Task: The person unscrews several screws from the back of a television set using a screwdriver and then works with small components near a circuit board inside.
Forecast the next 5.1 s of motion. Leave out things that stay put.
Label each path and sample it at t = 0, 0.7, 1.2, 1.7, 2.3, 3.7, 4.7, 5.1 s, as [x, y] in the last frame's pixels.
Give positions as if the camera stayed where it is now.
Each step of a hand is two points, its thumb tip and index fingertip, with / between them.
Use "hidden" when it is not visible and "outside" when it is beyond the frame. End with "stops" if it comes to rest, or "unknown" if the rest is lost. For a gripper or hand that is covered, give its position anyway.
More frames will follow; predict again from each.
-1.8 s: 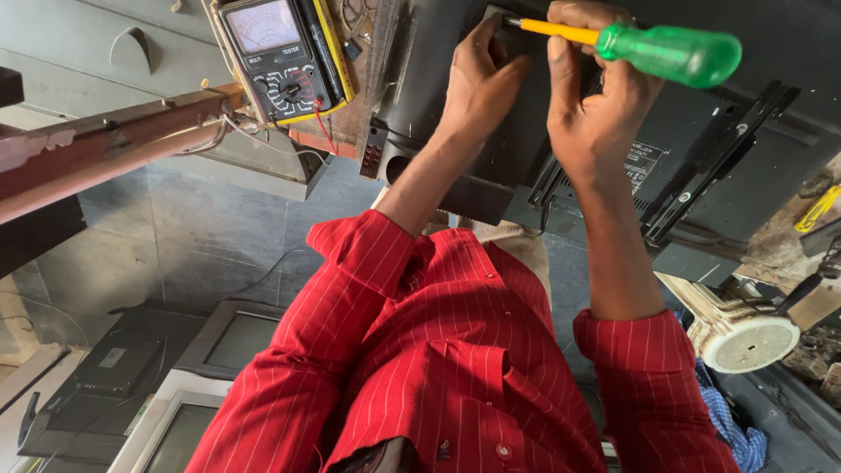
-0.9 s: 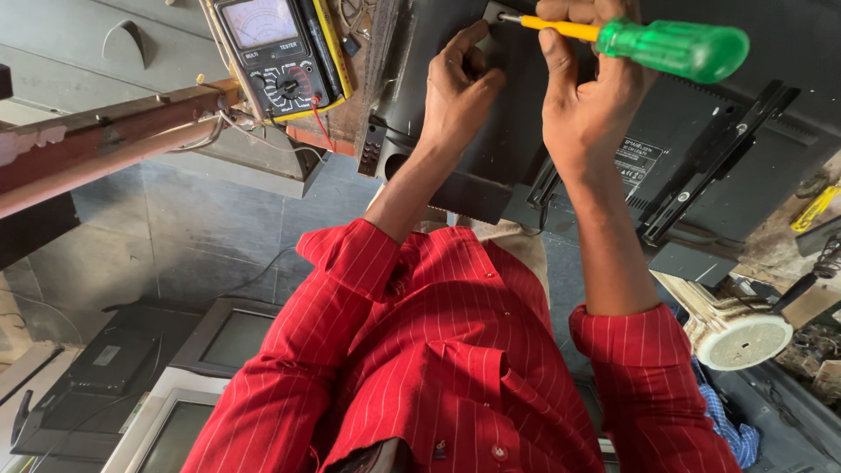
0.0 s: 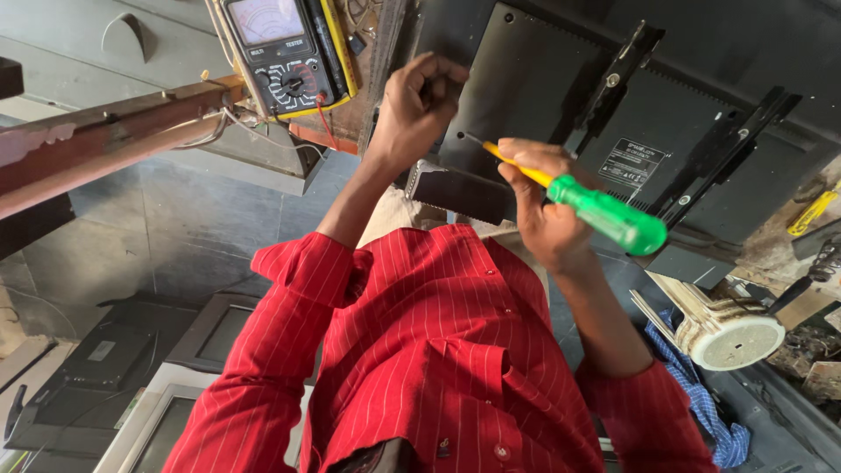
green-handled screwdriver with yellow shaft: [578, 198] [506, 215] [480, 234] [484, 236] [498, 223] [538, 218] [507, 225] [524, 228]
left hand: [451, 103]/[463, 80] [462, 178]/[488, 143] [463, 166]/[455, 152] [468, 169]/[460, 151] [467, 174]/[466, 153] [462, 159]/[450, 125] stops
right hand: [505, 162]/[521, 151] [463, 173]/[483, 166] [451, 191]/[457, 171] [459, 186]/[466, 170] [471, 188]/[472, 173] [492, 177]/[498, 167] [470, 183]/[482, 171] [473, 182]/[490, 165]

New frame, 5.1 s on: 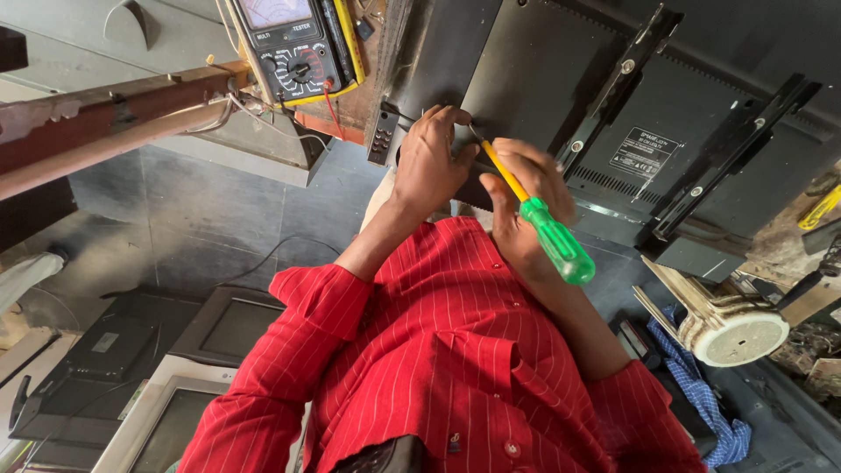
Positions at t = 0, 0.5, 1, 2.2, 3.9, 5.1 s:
green-handled screwdriver with yellow shaft: [540, 218] [531, 226] [527, 219] [557, 223] [737, 274] [716, 347]
right hand: [487, 171]/[506, 154] [483, 172]/[497, 164] [483, 168]/[495, 162] [508, 170]/[518, 162] [717, 260]/[734, 262] [711, 295]/[721, 298]

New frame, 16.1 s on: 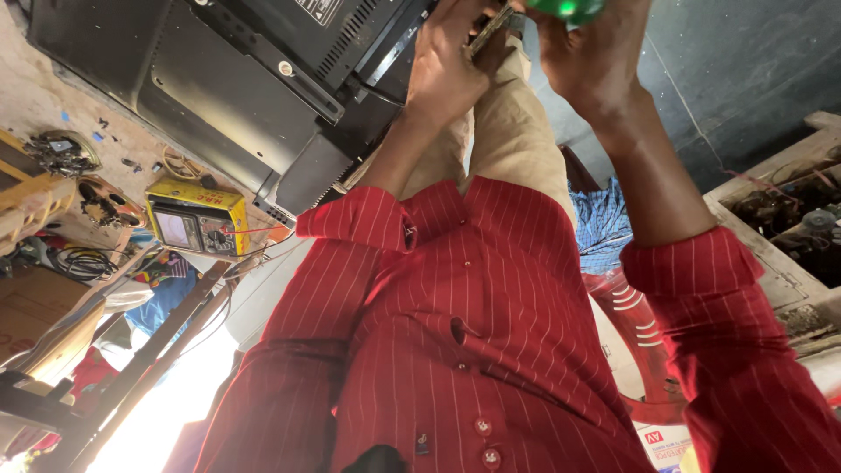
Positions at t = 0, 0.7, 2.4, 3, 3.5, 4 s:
green-handled screwdriver with yellow shaft: [562, 5] outside hidden outside [393, 108] [347, 116]
left hand: [502, 35]/outside [520, 6]/outside [452, 38]/[459, 18] [445, 45]/[457, 27] [389, 117]/[392, 102] [383, 113]/[380, 94]
right hand: [542, 6]/[526, 6] [540, 13]/outside [492, 18]/[513, 31] [495, 16]/[510, 24] [380, 135]/[372, 129] [339, 139]/[345, 129]

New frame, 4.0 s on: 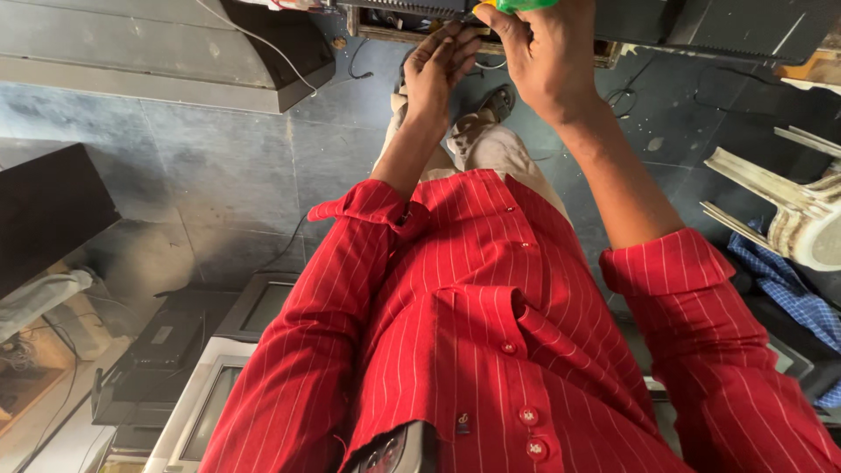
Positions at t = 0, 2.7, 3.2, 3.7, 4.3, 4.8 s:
green-handled screwdriver with yellow shaft: [518, 4] outside hidden hidden outside outside
left hand: [447, 36]/[458, 20] [329, 12]/[320, 3] [333, 13]/[321, 4] [347, 34]/[341, 27] [352, 34]/[346, 2] [323, 38]/[309, 8]
right hand: [485, 11]/[497, 11] [313, 12]/outside unknown

